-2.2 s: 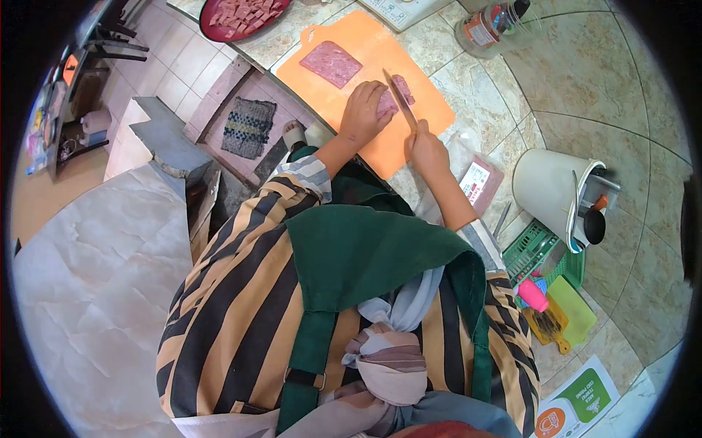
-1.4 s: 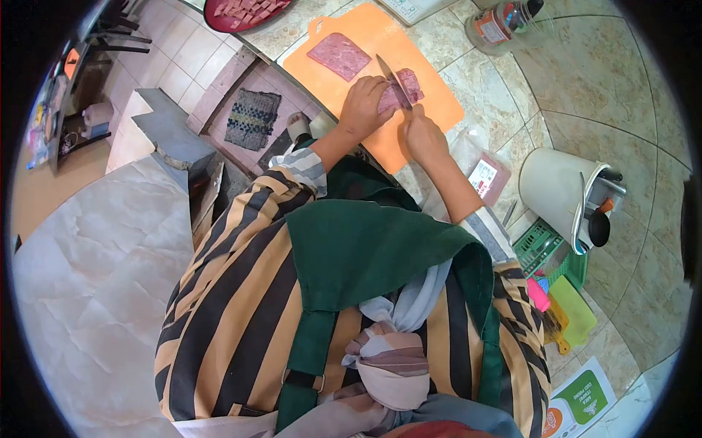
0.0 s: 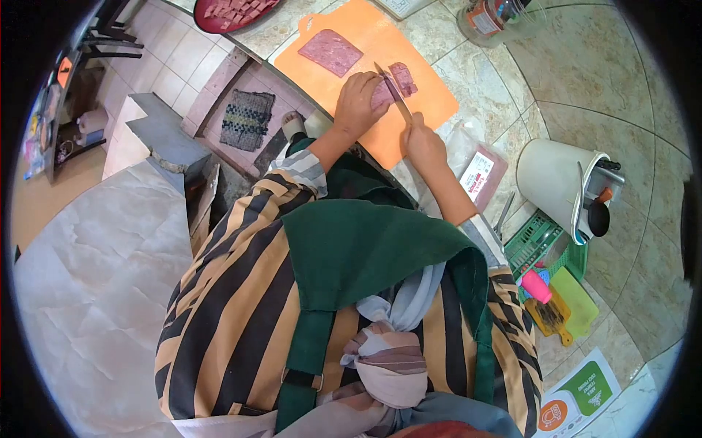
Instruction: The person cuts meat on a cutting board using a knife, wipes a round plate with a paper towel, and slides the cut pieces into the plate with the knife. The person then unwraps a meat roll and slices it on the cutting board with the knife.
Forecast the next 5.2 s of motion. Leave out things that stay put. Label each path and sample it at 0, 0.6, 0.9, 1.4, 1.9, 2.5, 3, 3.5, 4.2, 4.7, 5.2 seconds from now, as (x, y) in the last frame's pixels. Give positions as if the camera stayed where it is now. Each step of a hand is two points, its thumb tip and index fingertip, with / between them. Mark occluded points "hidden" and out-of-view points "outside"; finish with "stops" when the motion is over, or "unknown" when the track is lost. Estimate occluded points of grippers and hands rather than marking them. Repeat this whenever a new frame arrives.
kitchen knife: (397, 97) (389, 93) (384, 88) (382, 86) (382, 86) (392, 91) (381, 96) (379, 95) (385, 107) (382, 100) (384, 96)
pink meat slab: (385, 92) (380, 93) (378, 94) (377, 96) (377, 95) (376, 95) (372, 98) stops
left hand: (388, 103)/(382, 78) (380, 105)/(376, 80) (379, 105)/(376, 81) (382, 106)/(378, 82) (382, 105)/(376, 82) (377, 109)/(371, 82) (374, 108)/(370, 86) stops
right hand: (411, 128)/(417, 127) (401, 123)/(410, 122) (395, 118)/(404, 115) (392, 110)/(398, 110) (393, 116)/(400, 114) (403, 123)/(411, 121) (392, 125)/(400, 122) (389, 123)/(396, 121) (400, 141)/(405, 139) (395, 130)/(401, 129) (397, 126)/(406, 126)

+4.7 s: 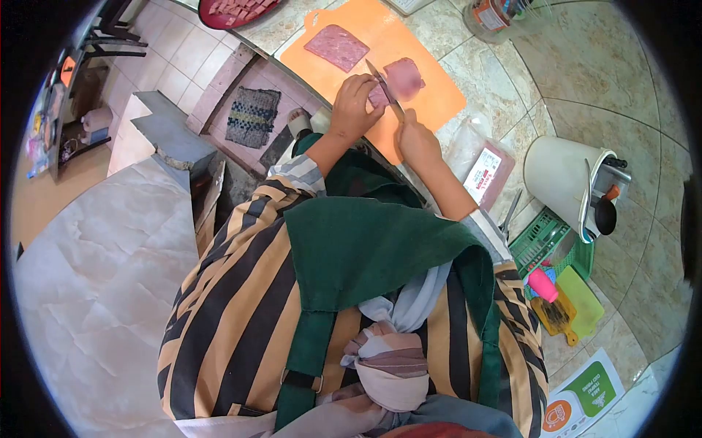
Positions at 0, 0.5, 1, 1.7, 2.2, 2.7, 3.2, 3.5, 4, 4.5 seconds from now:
kitchen knife: (389, 95) (391, 91) (384, 99) (381, 95) (382, 97) (383, 98) (390, 97) (384, 111) (385, 106) (399, 121)
pink meat slab: (378, 94) (378, 93) (376, 97) (375, 97) (377, 98) (377, 97) (396, 81) stops
left hand: (381, 104)/(377, 83) (379, 104)/(373, 82) (375, 107)/(370, 83) (376, 105)/(372, 87) (379, 107)/(372, 89) (379, 108)/(371, 90) (379, 107)/(371, 89) (365, 106)/(357, 86) (327, 59)/(331, 36) (329, 55)/(353, 37)
right hand: (402, 125)/(409, 124) (405, 122)/(414, 122) (400, 128)/(407, 127) (396, 121)/(401, 120) (399, 128)/(402, 127) (399, 126)/(403, 124) (406, 125)/(412, 124) (400, 141)/(409, 139) (400, 132)/(406, 132) (402, 158)/(407, 156)

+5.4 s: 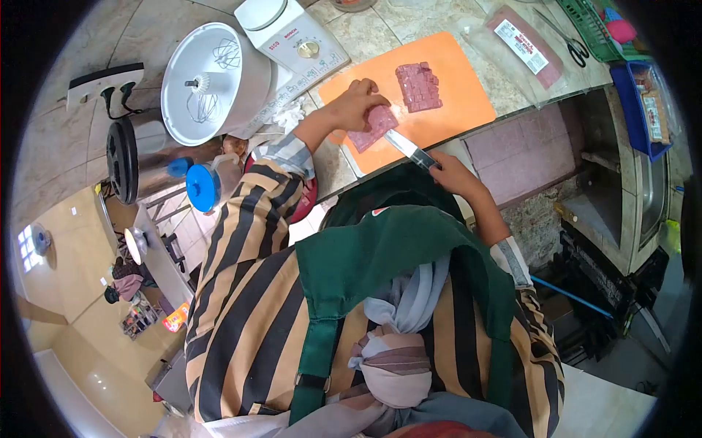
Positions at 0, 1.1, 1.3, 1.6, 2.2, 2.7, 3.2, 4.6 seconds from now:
kitchen knife: (410, 149) (390, 129) (389, 128) (386, 133) (391, 132) (385, 131) (391, 132) (360, 128)
left hand: (366, 125)/(389, 102) (368, 148)/(344, 108) (367, 149)/(349, 110) (369, 145)/(361, 100) (352, 135)/(330, 100) (348, 132)/(339, 107) (351, 133)/(339, 109) (355, 138)/(355, 112)
right hand: (431, 168)/(429, 164) (401, 169)/(403, 157) (403, 169)/(405, 155) (395, 172)/(399, 154) (400, 170)/(404, 150) (397, 171)/(399, 149) (399, 168)/(402, 151) (370, 165)/(375, 134)

